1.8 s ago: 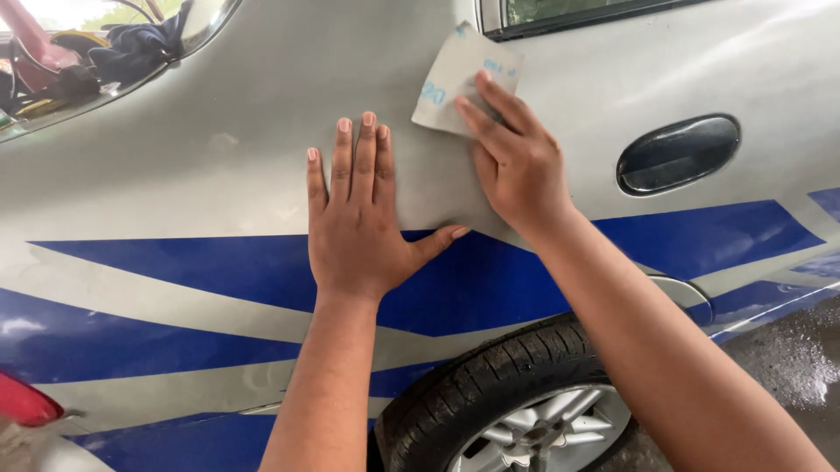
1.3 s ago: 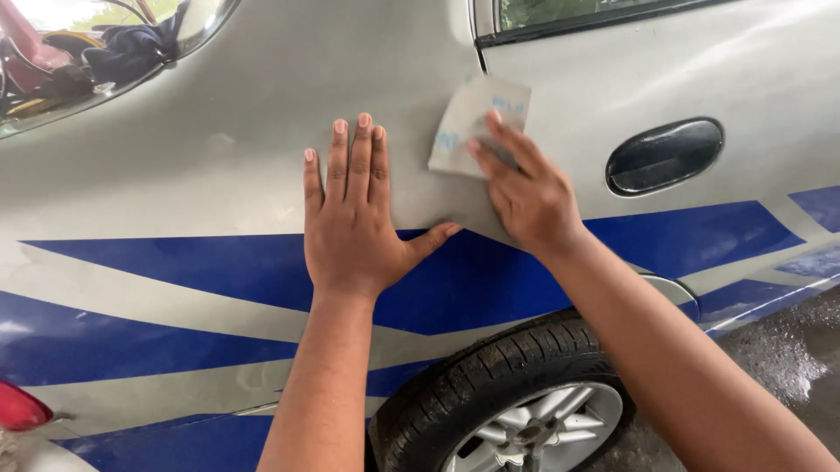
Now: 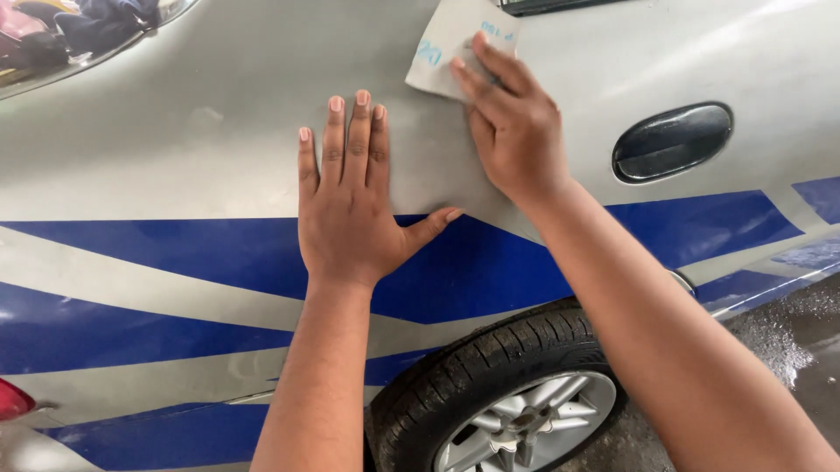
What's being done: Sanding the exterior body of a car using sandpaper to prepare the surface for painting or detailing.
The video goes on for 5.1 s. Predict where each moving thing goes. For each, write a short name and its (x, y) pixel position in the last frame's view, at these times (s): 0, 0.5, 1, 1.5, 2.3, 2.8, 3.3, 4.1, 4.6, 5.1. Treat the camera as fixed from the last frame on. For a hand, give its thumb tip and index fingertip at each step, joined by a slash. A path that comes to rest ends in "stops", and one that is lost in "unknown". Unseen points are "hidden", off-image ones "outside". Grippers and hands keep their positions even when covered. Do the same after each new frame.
gray P180 sandpaper sheet: (462, 50) (476, 87) (463, 121) (468, 115) (462, 58) (480, 130) (465, 136) (509, 175) (535, 160) (555, 171)
left hand: (462, 208)/(378, 106) (462, 207)/(378, 106) (465, 223)/(390, 114) (469, 225)/(395, 116) (463, 218)/(387, 122) (460, 213)/(391, 122) (456, 211)/(389, 122) (457, 211)/(392, 127) (486, 239)/(430, 125) (518, 232)/(446, 110)
right hand: (482, 93)/(459, 67) (493, 137)/(467, 114) (475, 163)/(454, 141) (479, 152)/(458, 128) (485, 98)/(455, 72) (494, 162)/(472, 141) (478, 174)/(457, 154) (509, 210)/(497, 187) (530, 204)/(520, 176) (558, 208)/(550, 184)

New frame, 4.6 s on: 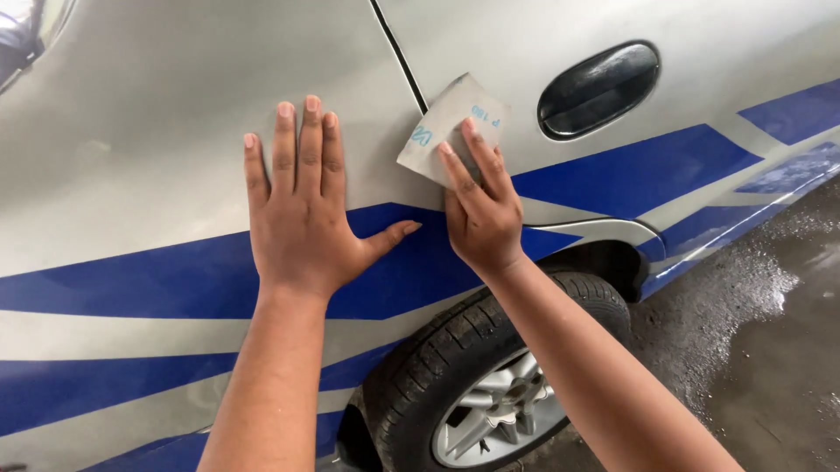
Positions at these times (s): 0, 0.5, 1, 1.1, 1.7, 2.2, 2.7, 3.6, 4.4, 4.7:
gray P180 sandpaper sheet: (454, 132) (477, 141) (470, 163) (505, 130) (445, 131) (450, 116) (411, 49) (377, 63) (386, 148) (343, 108)
left hand: (420, 222)/(330, 115) (452, 209)/(342, 96) (455, 207)/(345, 98) (457, 207)/(346, 97) (450, 208)/(343, 99) (450, 202)/(345, 96) (446, 200)/(344, 96) (418, 211)/(335, 106) (348, 200)/(259, 106) (353, 202)/(261, 111)
right hand: (460, 178)/(441, 152) (489, 178)/(474, 155) (488, 194)/(467, 178) (516, 172)/(494, 152) (469, 168)/(445, 147) (474, 147)/(448, 130) (437, 95)/(406, 71) (409, 104)/(371, 85) (404, 182)/(378, 172) (372, 147)/(336, 131)

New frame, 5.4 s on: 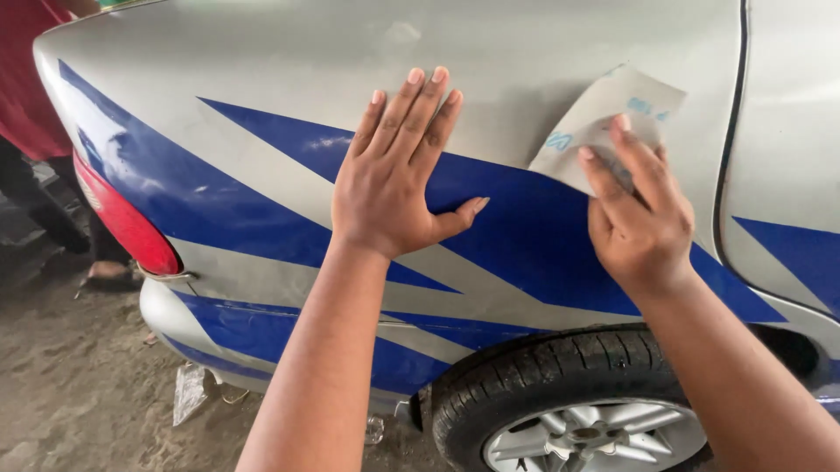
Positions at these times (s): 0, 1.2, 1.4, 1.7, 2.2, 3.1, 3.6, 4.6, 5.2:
gray P180 sandpaper sheet: (608, 132) (510, 28) (511, 25) (493, 37) outside outside outside outside outside
left hand: (486, 198)/(454, 98) (466, 161)/(444, 75) (438, 75)/(431, 10) (435, 38)/outside (455, 6)/outside (467, 34)/outside outside (452, 19)/outside (329, 37)/outside
right hand: (620, 173)/(591, 150) (535, 69)/(504, 49) (527, 64)/(501, 41) (502, 91)/(481, 61) (519, 13)/outside outside outside outside (477, 22)/outside

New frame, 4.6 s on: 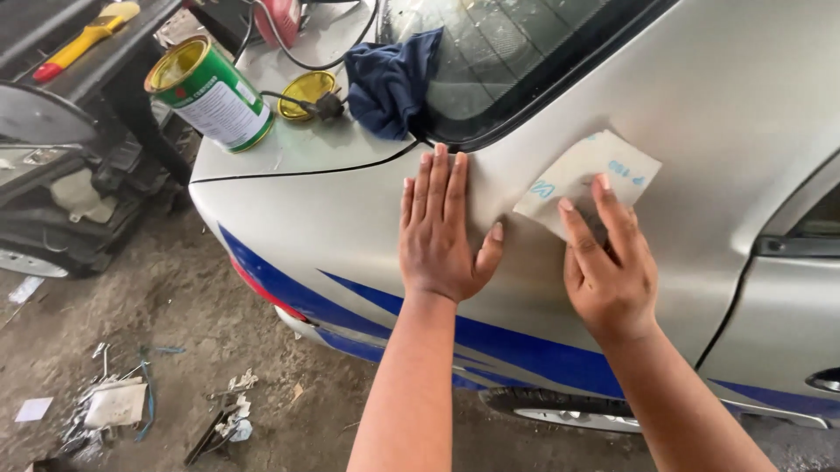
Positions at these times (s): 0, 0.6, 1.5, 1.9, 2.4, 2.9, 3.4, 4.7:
gray P180 sandpaper sheet: (588, 187) (536, 194) (385, 190) (359, 203) (354, 203) (358, 188) (387, 183) (310, 198)
left hand: (500, 228)/(458, 152) (402, 214)/(384, 160) (346, 214)/(346, 170) (340, 215)/(341, 174) (332, 232)/(332, 185) (348, 257)/(324, 185) (352, 258)/(326, 184) (339, 249)/(305, 179)
right hand: (566, 237)/(556, 205) (520, 236)/(515, 208) (390, 229)/(372, 207) (362, 237)/(343, 220) (363, 234)/(346, 214) (358, 238)/(342, 206) (378, 224)/(368, 194) (331, 238)/(326, 189)

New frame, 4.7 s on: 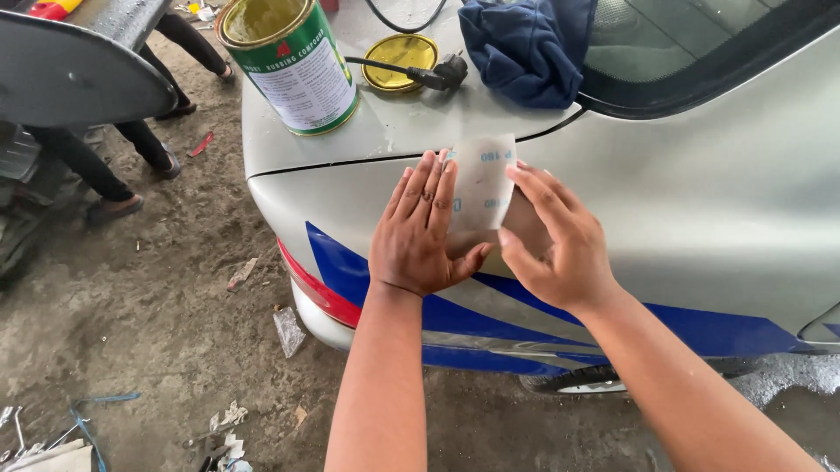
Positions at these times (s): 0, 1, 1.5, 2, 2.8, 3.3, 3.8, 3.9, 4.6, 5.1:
gray P180 sandpaper sheet: (480, 182) (492, 188) (488, 195) (476, 184) (491, 198) (473, 183) (464, 165) (463, 163) (451, 170) (429, 168)
left hand: (494, 242)/(451, 162) (487, 247)/(452, 165) (497, 259)/(446, 165) (495, 251)/(438, 162) (492, 248)/(441, 164) (490, 245)/(439, 165) (493, 242)/(425, 162) (491, 238)/(423, 161) (475, 232)/(414, 161) (428, 240)/(376, 166)
right hand: (506, 229)/(512, 168) (478, 222)/(475, 146) (477, 207)/(464, 167) (458, 202)/(454, 157) (475, 213)/(468, 170) (460, 201)/(453, 159) (442, 186)/(436, 143) (451, 191)/(437, 151) (431, 186)/(425, 148) (400, 187)/(403, 149)

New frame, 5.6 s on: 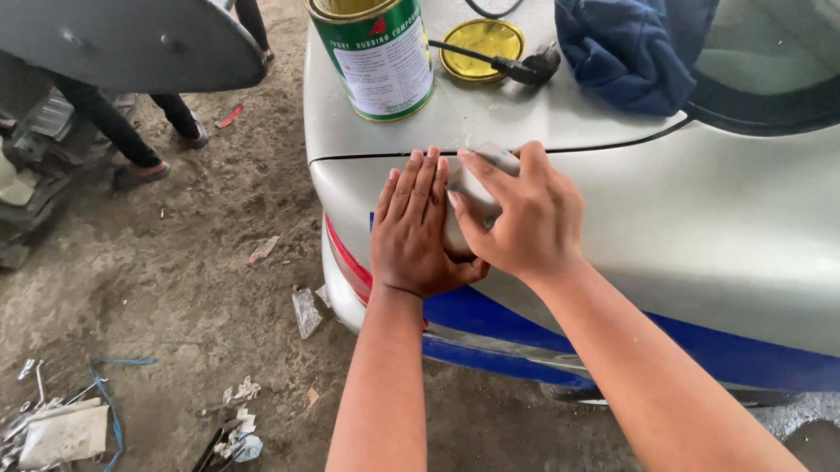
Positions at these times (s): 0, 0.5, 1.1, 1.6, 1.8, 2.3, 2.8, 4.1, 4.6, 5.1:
gray P180 sandpaper sheet: (486, 181) (494, 190) (535, 198) (593, 190) (595, 210) (631, 181) (578, 187) (549, 167) (537, 172) (607, 184)
left hand: (491, 255)/(443, 159) (476, 202)/(462, 179) (495, 168)/(494, 195) (530, 168)/(525, 175) (533, 172)/(522, 172) (542, 179)/(528, 170) (493, 176)/(474, 161) (482, 175)/(466, 151) (492, 173)/(471, 146) (572, 179)/(540, 143)
right hand: (465, 187)/(462, 148) (488, 206)/(479, 146) (564, 243)/(529, 222) (604, 219)/(585, 183) (628, 229)/(586, 204) (652, 213)/(606, 187) (594, 204)/(563, 183) (557, 204)/(534, 160) (551, 200)/(524, 164) (614, 207)/(591, 173)

